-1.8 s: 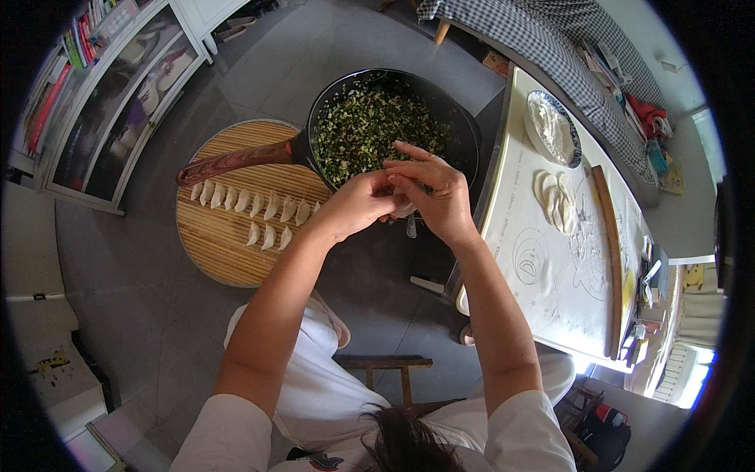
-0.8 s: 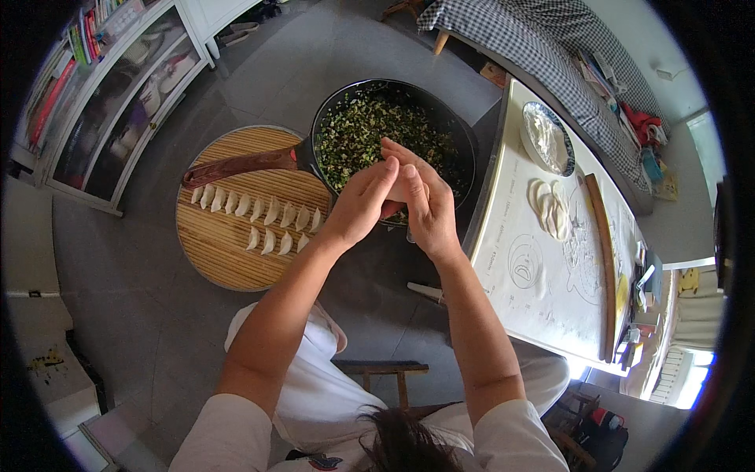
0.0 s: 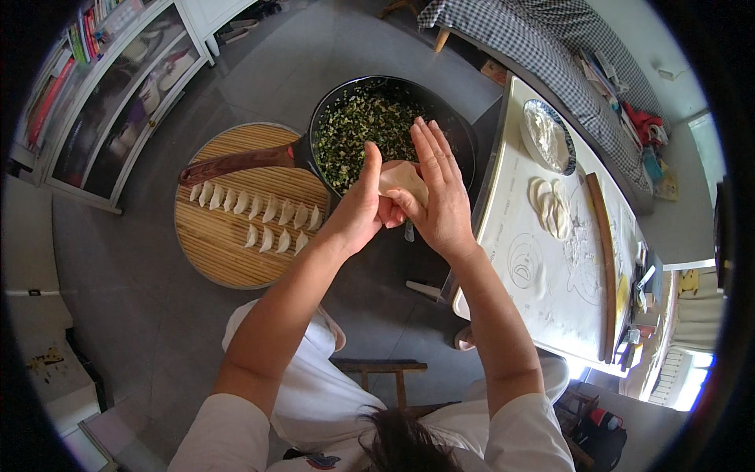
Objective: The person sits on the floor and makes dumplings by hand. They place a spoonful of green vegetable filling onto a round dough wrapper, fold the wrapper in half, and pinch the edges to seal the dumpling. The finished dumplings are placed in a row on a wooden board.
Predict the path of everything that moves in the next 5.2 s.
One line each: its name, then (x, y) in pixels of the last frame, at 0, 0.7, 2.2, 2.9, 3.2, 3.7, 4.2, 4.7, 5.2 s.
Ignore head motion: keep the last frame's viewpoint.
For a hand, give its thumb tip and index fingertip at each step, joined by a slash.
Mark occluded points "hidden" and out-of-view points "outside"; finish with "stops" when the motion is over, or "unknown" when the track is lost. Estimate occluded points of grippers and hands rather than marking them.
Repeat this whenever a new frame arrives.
white crescent dumpling: (401, 181) (406, 183) (561, 141) (545, 135) (564, 130) (294, 199) (244, 232) (237, 232) (237, 232)
left hand: (366, 141)/(413, 183) (418, 189)/(425, 182) (350, 135)/(385, 147) (319, 127)/(356, 133) (295, 115)/(332, 117) (87, 172)/(117, 131) (75, 211)/(89, 174) (97, 175)/(117, 144) (235, 101)/(267, 91)
right hand: (392, 181)/(410, 137) (407, 200)/(418, 151) (571, 134)/(571, 134) (546, 130)/(549, 130) (572, 133)/(565, 131) (325, 177)/(315, 179) (250, 221)/(256, 222) (244, 214)/(252, 220) (569, 202)/(568, 195)

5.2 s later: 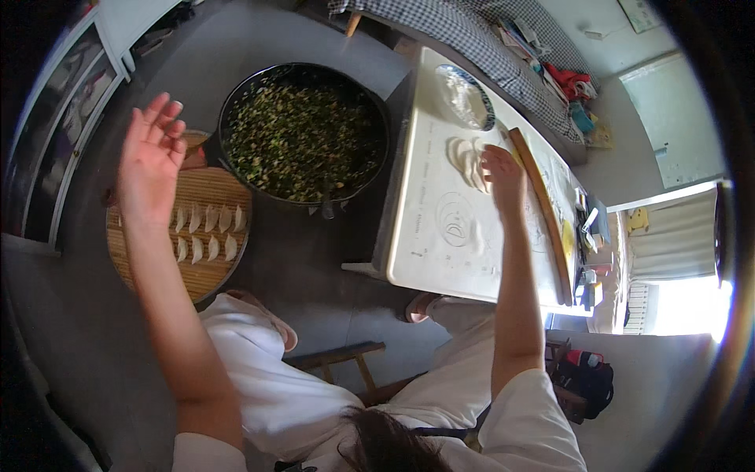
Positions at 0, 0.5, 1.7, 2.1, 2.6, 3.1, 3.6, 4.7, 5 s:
round dough wrapper / dumpling: hidden (475, 152) (226, 147) (233, 147) (253, 156) (282, 157) (292, 157) stops
metal spoon: (327, 198) (327, 198) (329, 206) (342, 131) (345, 145) (348, 144) (326, 150) (321, 159) (325, 150)
left hand: (136, 113)/(166, 98) (238, 106)/(259, 107) (206, 130)/(228, 120) (209, 135)/(233, 124) (228, 146)/(250, 136) (257, 148)/(275, 137) (267, 142)/(287, 129) (263, 147)/(288, 138) (265, 145)/(289, 137)
right hand: (487, 155)/(485, 149) (480, 160)/(479, 158) (333, 213)/(322, 200) (346, 123)/(344, 119) (350, 127)/(343, 133) (378, 129)/(363, 134) (345, 164)/(345, 155) (345, 195)/(338, 178) (349, 188)/(343, 169)

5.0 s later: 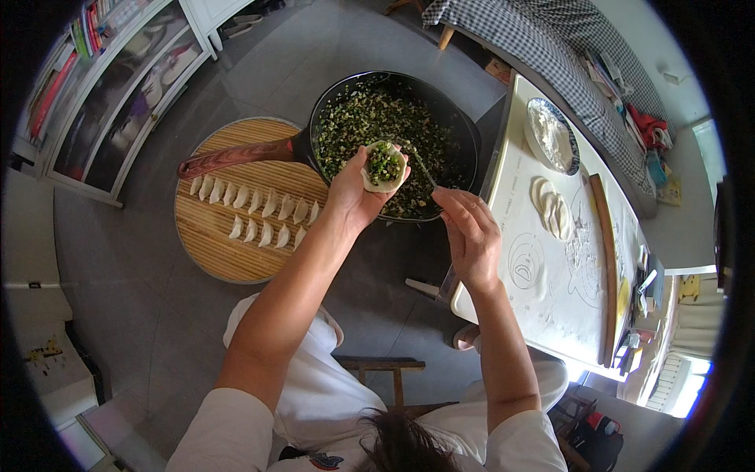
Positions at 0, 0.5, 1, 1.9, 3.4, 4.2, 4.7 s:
round dough wrapper / dumpling: (383, 166) (383, 167) (375, 160) (370, 160) (380, 165) (400, 179) (402, 181)
metal spoon: (422, 168) (422, 168) (414, 173) (420, 167) (391, 215) stops
left hand: (361, 149)/(387, 145) (362, 150)/(386, 147) (356, 146)/(375, 138) (354, 143)/(375, 137) (354, 147)/(386, 139) (399, 160)/(414, 158) (389, 158)/(407, 153)
right hand: (442, 212)/(441, 193) (443, 212)/(440, 193) (436, 225)/(436, 208) (445, 215)/(444, 199) (390, 196)/(389, 185) (409, 188)/(414, 177) (410, 174)/(413, 161)

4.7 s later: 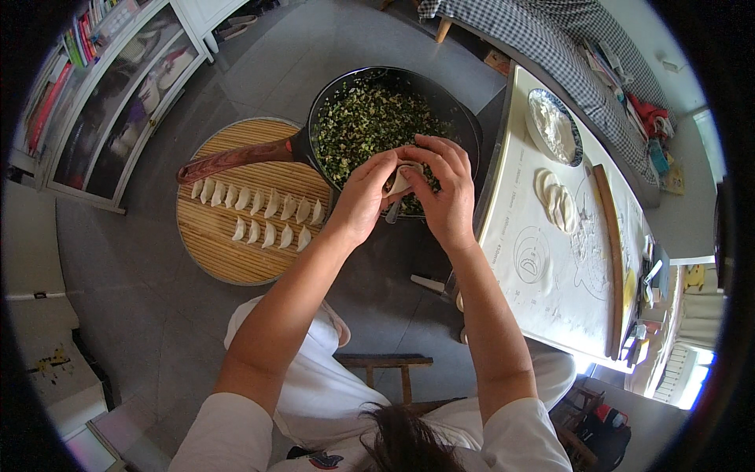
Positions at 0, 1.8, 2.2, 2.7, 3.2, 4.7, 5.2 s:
round dough wrapper / dumpling: (403, 177) (394, 162) (392, 167) (402, 175) (400, 178) (404, 191) (408, 156)
left hand: (390, 154)/(408, 149) (399, 175)/(406, 150) (400, 183)/(406, 153) (411, 195)/(416, 177) (413, 198)/(421, 182) (415, 200)/(418, 190) (401, 155)/(418, 153)
right hand: (412, 170)/(414, 157) (408, 163)/(410, 127) (401, 181)/(401, 148) (407, 183)/(406, 158) (408, 186)/(408, 160) (400, 185)/(401, 156) (401, 159)/(440, 119)

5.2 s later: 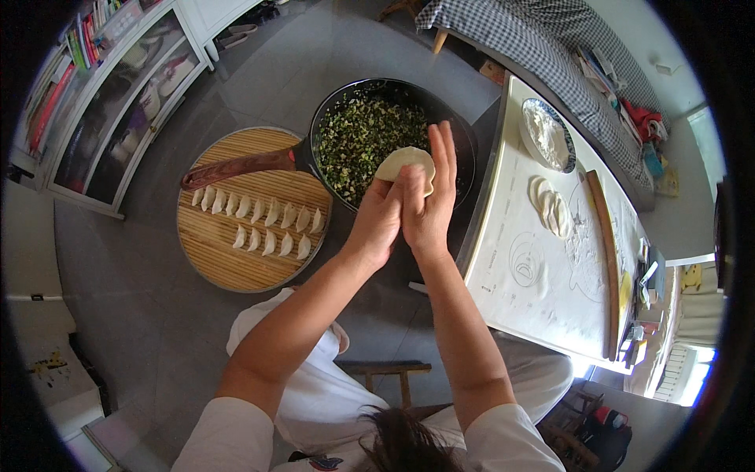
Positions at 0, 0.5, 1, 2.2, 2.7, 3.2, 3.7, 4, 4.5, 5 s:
round dough wrapper / dumpling: (406, 166) (398, 190) hidden (520, 144) (548, 141) (546, 140) (516, 99) (224, 118) (219, 227) (237, 239)
left hand: (399, 166)/(415, 163) (399, 170)/(415, 183) (405, 182)/(408, 190) (366, 144)/(408, 160) (351, 133)/(392, 147) (291, 116)/(340, 120) (142, 147)/(182, 111) (67, 252)/(72, 211) (66, 285)/(68, 257) (90, 239)/(92, 219)
right hand: (399, 169)/(436, 131) (413, 175)/(399, 153) (410, 184)/(398, 160) (528, 137)/(519, 131) (556, 135)/(556, 136) (554, 131)/(552, 132) (526, 101)/(508, 96) (230, 109)/(221, 115) (216, 215)/(220, 216) (234, 229)/(240, 230)

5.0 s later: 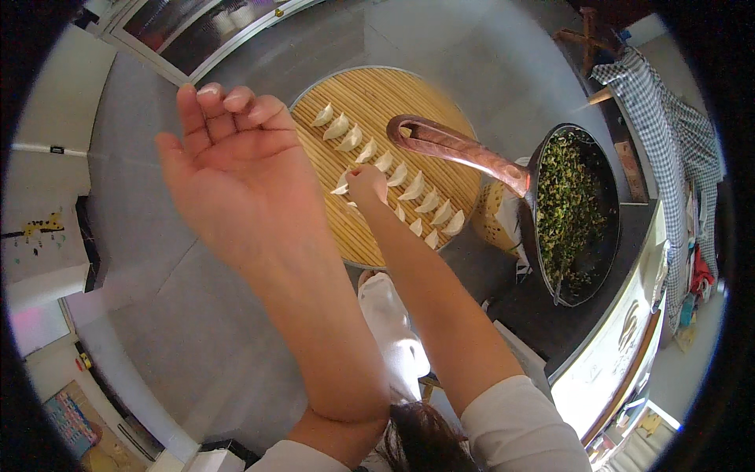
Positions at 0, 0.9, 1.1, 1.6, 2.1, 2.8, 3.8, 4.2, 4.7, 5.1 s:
round dough wrapper / dumpling: (342, 184) (358, 195) stops
round dough wrapper: hidden hidden hidden (627, 323) (637, 303) (621, 375) (610, 344) (584, 226) (546, 196) (554, 201)
left hand: (164, 135)/(187, 100) (448, 45)/(475, 47) (537, 86)/(547, 88) (546, 93)/(555, 99) (616, 221)/(612, 217) (636, 372)/(633, 362) (625, 335)/(625, 332) (594, 206)/(601, 206) (554, 174)/(560, 175) (556, 186)/(569, 191)
right hand: (349, 174)/(353, 178) (635, 329)/(637, 320) (622, 329)/(624, 327) (621, 331)/(623, 329) (644, 319)/(638, 312) (633, 378)/(630, 364) (625, 343)/(622, 333) (588, 280)/(587, 264) (566, 251)/(564, 245) (561, 228)/(555, 232)

